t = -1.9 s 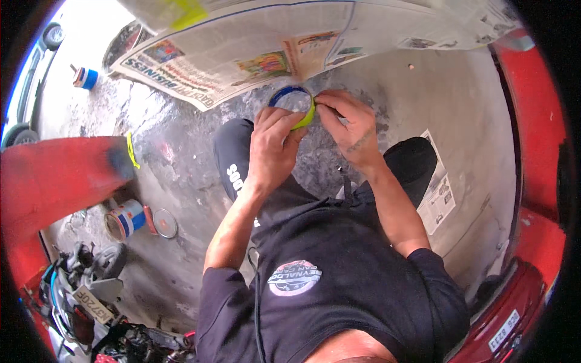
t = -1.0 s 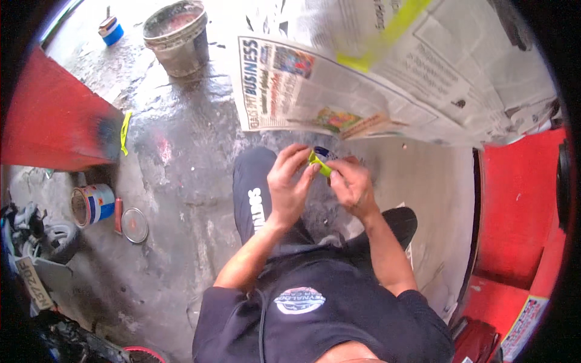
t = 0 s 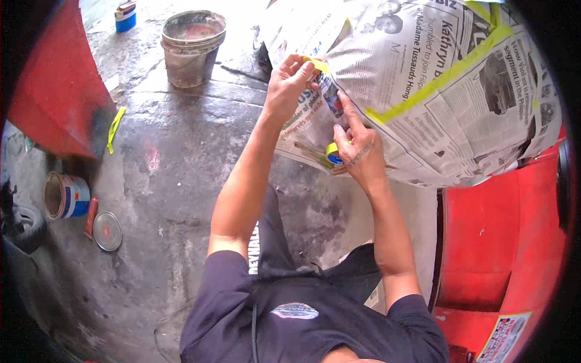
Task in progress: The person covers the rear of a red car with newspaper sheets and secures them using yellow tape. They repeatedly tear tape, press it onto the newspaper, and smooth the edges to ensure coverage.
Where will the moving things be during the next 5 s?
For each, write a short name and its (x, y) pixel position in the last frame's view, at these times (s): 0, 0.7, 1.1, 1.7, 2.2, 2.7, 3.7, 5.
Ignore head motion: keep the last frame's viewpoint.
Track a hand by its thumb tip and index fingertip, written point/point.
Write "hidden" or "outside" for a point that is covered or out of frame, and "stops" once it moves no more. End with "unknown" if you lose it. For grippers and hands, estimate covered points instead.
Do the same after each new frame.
roll of yellow masking tape: (335, 154) (336, 153) (335, 152) (342, 149) (315, 152) (305, 152) (370, 158) (319, 156)
newspaper sheet with Business heading: (327, 125) (327, 121) (326, 126) (336, 128) (336, 128) (336, 128) (336, 128) (350, 124)
short piece of yellow tape: (318, 65) (323, 51) (325, 56) (341, 42) stops
left hand: (311, 63)/(316, 61) (329, 54)/(324, 48) (328, 46)/(313, 40) (335, 150)/(336, 127) (323, 170)/(322, 154) (321, 171)/(323, 158) (338, 44)/(339, 32) (289, 110)/(285, 106)
right hand: (339, 130)/(343, 96) (341, 128)/(341, 95) (338, 127)/(340, 95) (350, 155)/(341, 128) (331, 162)/(332, 153) (329, 165)/(332, 160) (381, 171)/(368, 162) (312, 131)/(315, 105)

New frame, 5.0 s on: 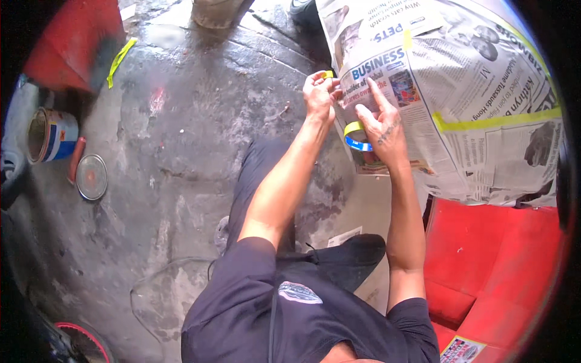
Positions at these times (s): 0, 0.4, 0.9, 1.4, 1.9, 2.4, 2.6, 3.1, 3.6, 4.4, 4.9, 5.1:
roll of yellow masking tape: (359, 137) (359, 134) (361, 135) (358, 127) (365, 152) (354, 160) (356, 165) (387, 187) (391, 187) (398, 210) (440, 193) (443, 187)
newspaper sheet with Business heading: (392, 113) (395, 115) (397, 119) (391, 111) (371, 126) stops
short piece of yellow tape: (327, 74) (335, 78) (340, 78) (346, 79) (355, 80) hidden hidden hidden hidden hidden hidden hidden
short piece of yellow tape: hidden hidden hidden hidden hidden hidden hidden hidden (402, 190) (424, 203) (463, 189) (466, 182)
left hand: (330, 77)/(325, 72) (330, 72)/(333, 74) (342, 74)/(339, 73) (335, 67)/(343, 81) (351, 164)/(353, 151) (349, 184)/(356, 175) (350, 187)/(359, 178) (371, 193)/(376, 184) (382, 187)/(387, 183) (408, 187)/(415, 181) (415, 169)/(437, 163) (422, 171)/(443, 165)
right hand: (361, 109)/(368, 83) (361, 110)/(370, 82) (361, 111)/(368, 91) (364, 118)/(359, 102) (378, 159)/(379, 147) (366, 177)/(372, 172) (369, 180)/(374, 176) (404, 198)/(398, 187) (388, 197)/(389, 190) (411, 198)/(407, 195) (453, 181)/(449, 179) (456, 173)/(453, 174)

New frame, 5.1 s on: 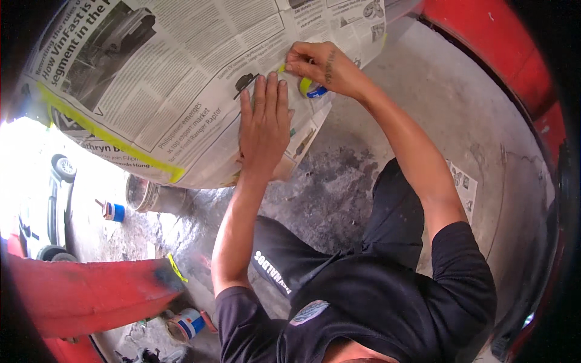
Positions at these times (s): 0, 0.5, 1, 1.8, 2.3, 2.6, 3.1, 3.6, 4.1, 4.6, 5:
roll of yellow masking tape: (313, 87) (307, 84) (336, 83) (416, 202) (397, 195) (400, 196) (411, 177) (418, 183) (434, 199) (510, 316) hidden
newspaper sheet with golfer photo: (460, 193) (460, 193) (460, 193) (460, 193) (460, 193) (460, 193) (445, 171) (436, 187) (462, 193) hidden hidden
left hand: (290, 114)/(281, 86) (288, 112)/(282, 86) (290, 102)/(283, 74) (294, 219)/(291, 213) (310, 203)/(309, 196) (352, 162)/(343, 133) (488, 269)/(545, 203) (277, 138)/(262, 134) (336, 325)/(321, 311) outside/(401, 287) unknown
right hand: (289, 67)/(297, 66) (279, 62)/(290, 56) (319, 62)/(329, 63) (401, 205)/(406, 197) (388, 199)/(389, 194) (389, 195)/(390, 194) (408, 174)/(412, 172) (432, 173)/(434, 177) (494, 169)/(494, 166) unknown

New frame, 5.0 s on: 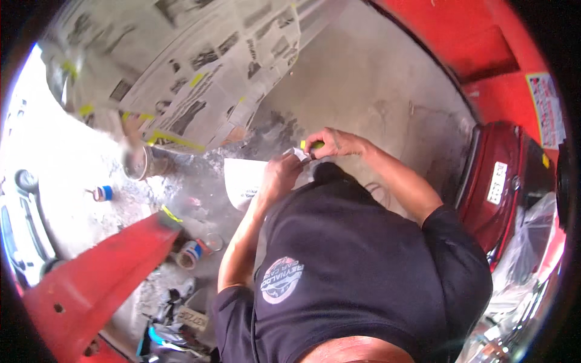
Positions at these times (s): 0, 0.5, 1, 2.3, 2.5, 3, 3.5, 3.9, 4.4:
roll of yellow masking tape: (311, 147) (357, 148) (376, 130) (309, 16) (309, 11) (312, 13) (317, 38) stops
newspaper sheet with golfer photo: (254, 179) (322, 115) (321, 83) (297, 64) (298, 67) (289, 62) (282, 61) (287, 62) (290, 61)
left hand: (301, 169)/(299, 166) (292, 124)/(285, 124) (299, 97)/(295, 99) (255, 90)/(249, 97) (249, 82)/(248, 83) (281, 69)/(270, 66) (279, 63)/(266, 57) (265, 81)/(254, 76) (294, 60)/(287, 52)
right hand: (315, 159)/(305, 153) (351, 167)/(347, 165) (373, 141)/(373, 143) (303, 33)/(300, 30) (301, 24)/(298, 20) (301, 27)/(303, 24) (305, 44)/(301, 38) (304, 45)/(299, 39) (305, 49)/(299, 42)

